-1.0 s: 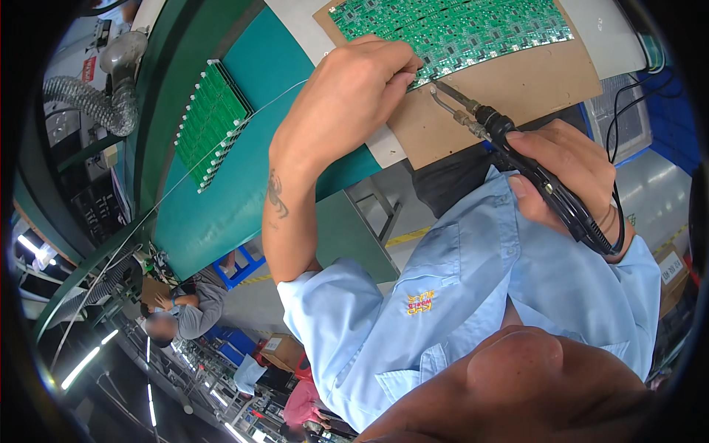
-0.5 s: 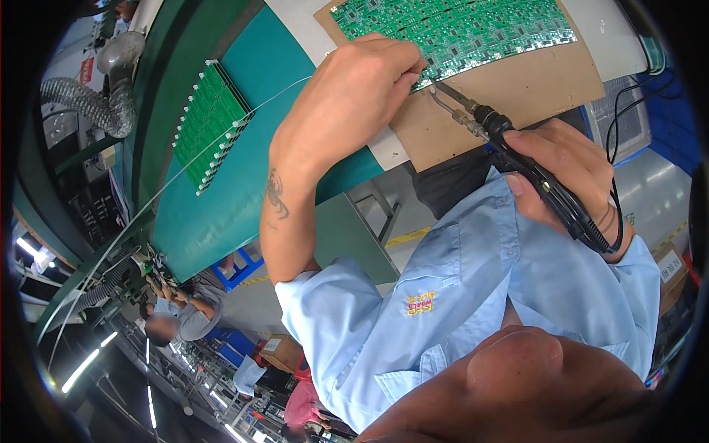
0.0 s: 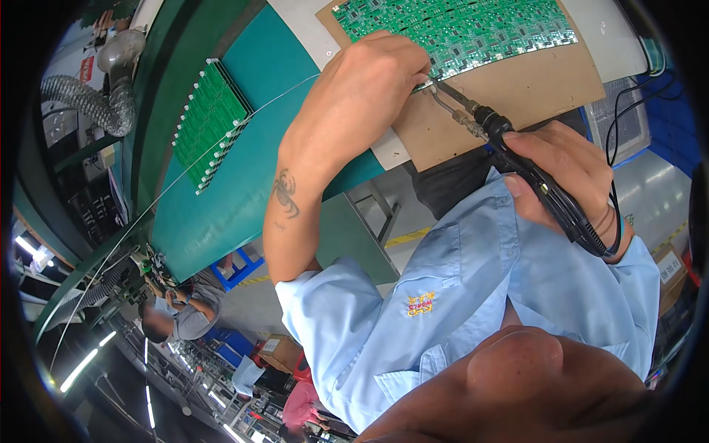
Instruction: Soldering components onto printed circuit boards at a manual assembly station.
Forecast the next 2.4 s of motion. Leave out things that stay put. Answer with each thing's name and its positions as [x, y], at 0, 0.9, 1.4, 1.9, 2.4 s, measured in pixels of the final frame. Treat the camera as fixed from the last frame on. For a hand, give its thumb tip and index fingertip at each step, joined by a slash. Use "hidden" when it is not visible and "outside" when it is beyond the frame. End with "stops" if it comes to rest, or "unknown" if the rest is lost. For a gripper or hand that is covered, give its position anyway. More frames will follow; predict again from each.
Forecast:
black soldering iron: [540, 134] [571, 102] [567, 84] [593, 90] [586, 113]
thin silver solder wire: [277, 99] [260, 137] [246, 145] [282, 143] [285, 112]
left hand: [407, 78]/[416, 66] [376, 64]/[373, 64] [333, 47]/[330, 48] [386, 60]/[386, 54] [423, 82]/[429, 75]

